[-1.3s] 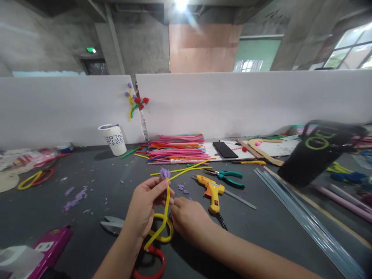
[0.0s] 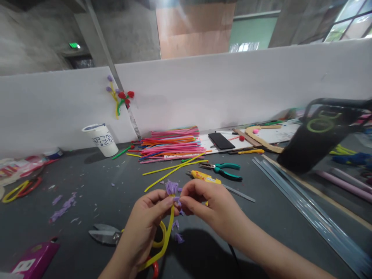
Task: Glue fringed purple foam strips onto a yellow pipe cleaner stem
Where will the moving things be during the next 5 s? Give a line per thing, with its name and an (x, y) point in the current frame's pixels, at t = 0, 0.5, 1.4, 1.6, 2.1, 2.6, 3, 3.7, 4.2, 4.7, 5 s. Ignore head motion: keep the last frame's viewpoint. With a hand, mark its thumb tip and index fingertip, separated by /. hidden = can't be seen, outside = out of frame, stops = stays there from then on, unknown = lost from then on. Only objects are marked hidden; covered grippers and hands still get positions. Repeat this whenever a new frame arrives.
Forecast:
yellow pipe cleaner stem with purple flower: (173, 206) (175, 205) (176, 205) (179, 212) (181, 221) (180, 218) (180, 217) (181, 219) (172, 208) (176, 209) (177, 210)
small purple foam piece: (177, 201) (181, 203) (185, 203) (185, 207) (187, 213) (188, 213) (186, 211) (186, 212) (183, 207) (180, 203) (181, 203)
left hand: (177, 198)/(178, 205) (179, 199)/(179, 206) (173, 208)/(176, 208) (173, 214)/(183, 212) (175, 224)/(183, 219) (173, 219)/(178, 217) (171, 220)/(180, 219) (172, 220)/(180, 221) (175, 208)/(175, 211) (184, 210)/(182, 215) (186, 212)/(182, 216)
right hand: (182, 198)/(184, 204) (183, 201)/(184, 206) (186, 198)/(188, 205) (185, 206)/(188, 211) (188, 213)/(192, 215) (186, 214)/(191, 215) (184, 210)/(190, 212) (189, 212)/(191, 214) (189, 200)/(194, 204) (184, 203)/(179, 203) (185, 203)/(183, 209)

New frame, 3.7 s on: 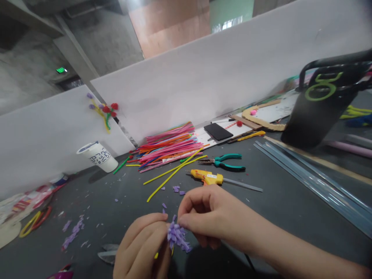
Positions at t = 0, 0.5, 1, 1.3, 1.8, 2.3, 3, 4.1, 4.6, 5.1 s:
yellow pipe cleaner stem with purple flower: (174, 235) (163, 224) (167, 224) (169, 225) (170, 226) (169, 225) (168, 227) (168, 225) (143, 207) (126, 209)
yellow hot glue gun: (209, 177) (209, 177) (209, 177) (209, 177) (209, 177) (209, 177) (209, 177) (209, 177) (204, 182) (191, 163)
small purple foam piece: (178, 226) (174, 221) (171, 217) (172, 216) (172, 216) (172, 216) (170, 218) (170, 216) hidden hidden
left hand: (166, 237)/(173, 238) (166, 224)/(166, 227) (175, 225)/(176, 229) (178, 226)/(176, 230) (179, 228)/(177, 228) (177, 227)/(177, 228) (179, 229)/(175, 226) (175, 227)/(172, 226) (147, 202)/(146, 207) (130, 208)/(138, 200)
right hand: (182, 226)/(183, 228) (178, 213)/(183, 217) (176, 216)/(171, 216) (176, 216)/(175, 223) (176, 214)/(174, 219) (176, 215)/(173, 218) (175, 218)/(173, 222) (176, 217)/(171, 217) (203, 189)/(213, 195) (187, 172)/(192, 174)

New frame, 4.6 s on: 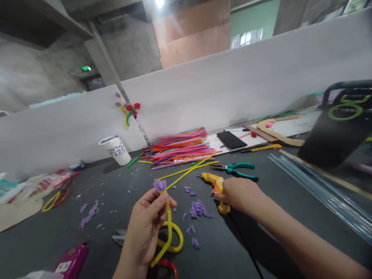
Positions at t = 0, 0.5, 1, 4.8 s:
yellow pipe cleaner stem with purple flower: (166, 196) (155, 194) (158, 196) (152, 194)
yellow hot glue gun: (217, 185) (206, 165) (212, 169) hidden
left hand: (171, 192)/(168, 197) (160, 193)/(165, 189) (161, 194)/(164, 202) (155, 195)/(155, 206)
right hand: (215, 191)/(226, 198) (204, 172)/(207, 175) (202, 179)/(202, 188) unknown

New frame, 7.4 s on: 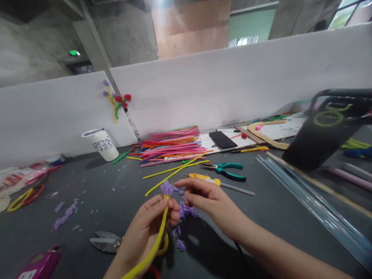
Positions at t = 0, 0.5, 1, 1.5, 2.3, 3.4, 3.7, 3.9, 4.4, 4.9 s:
yellow pipe cleaner stem with purple flower: (167, 200) (174, 204) (175, 204) (177, 204) (179, 209) (176, 220) (175, 220) (175, 219) stops
small purple foam piece: (176, 189) (183, 194) (181, 193) (181, 200) (183, 200) (184, 213) (184, 213) (184, 212) stops
left hand: (172, 200)/(174, 204) (180, 203)/(180, 209) (181, 204)/(180, 210) (182, 205)/(182, 209) (184, 211)/(184, 218) (170, 223)/(179, 221) (169, 222)/(179, 217) stops
right hand: (187, 200)/(179, 192) (190, 197)/(186, 198) (192, 196)/(185, 194) (188, 199)/(184, 206) (188, 198)/(186, 203) (185, 214)/(187, 221) (184, 216)/(188, 220) (185, 215)/(190, 221) (184, 211)/(189, 219) (183, 212)/(189, 219)

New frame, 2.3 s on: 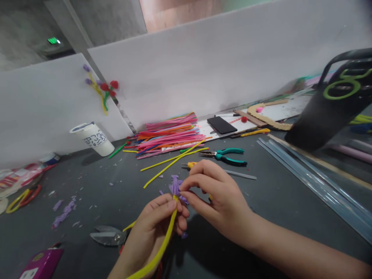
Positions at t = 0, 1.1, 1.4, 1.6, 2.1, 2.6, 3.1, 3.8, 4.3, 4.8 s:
yellow pipe cleaner stem with purple flower: (176, 201) (172, 213) (171, 213) (171, 213) (172, 211) (173, 210) (169, 208) (172, 213) stops
small purple foam piece: (180, 191) (181, 205) (180, 205) (180, 205) stops
left hand: (181, 203)/(182, 210) (166, 216)/(176, 214) (165, 215)/(175, 210) (165, 216)/(176, 209) (166, 216)/(176, 209) (166, 213)/(177, 208) (164, 211)/(173, 210) (167, 214)/(177, 211) (166, 214)/(176, 207) (165, 213)/(175, 208)
right hand: (185, 189)/(183, 194) (182, 206)/(183, 214) (181, 208)/(185, 213) (182, 208)/(187, 214) (181, 204)/(186, 212) stops

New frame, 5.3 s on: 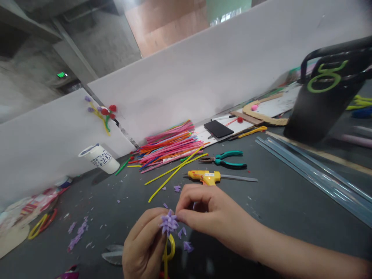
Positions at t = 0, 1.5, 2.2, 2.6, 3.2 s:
yellow pipe cleaner stem with purple flower: (169, 226) (171, 226) outside (131, 202) (122, 198)
yellow hot glue gun: (206, 177) (206, 177) (206, 177) (206, 177) (193, 198)
left hand: (165, 229)/(173, 222) (167, 231)/(175, 226) (150, 223)/(158, 231) (130, 197)/(136, 203) (117, 191)/(125, 190)
right hand: (178, 216)/(181, 224) (178, 212)/(167, 200) (140, 234)/(134, 242) (150, 188)/(162, 194) (175, 184)/(194, 193)

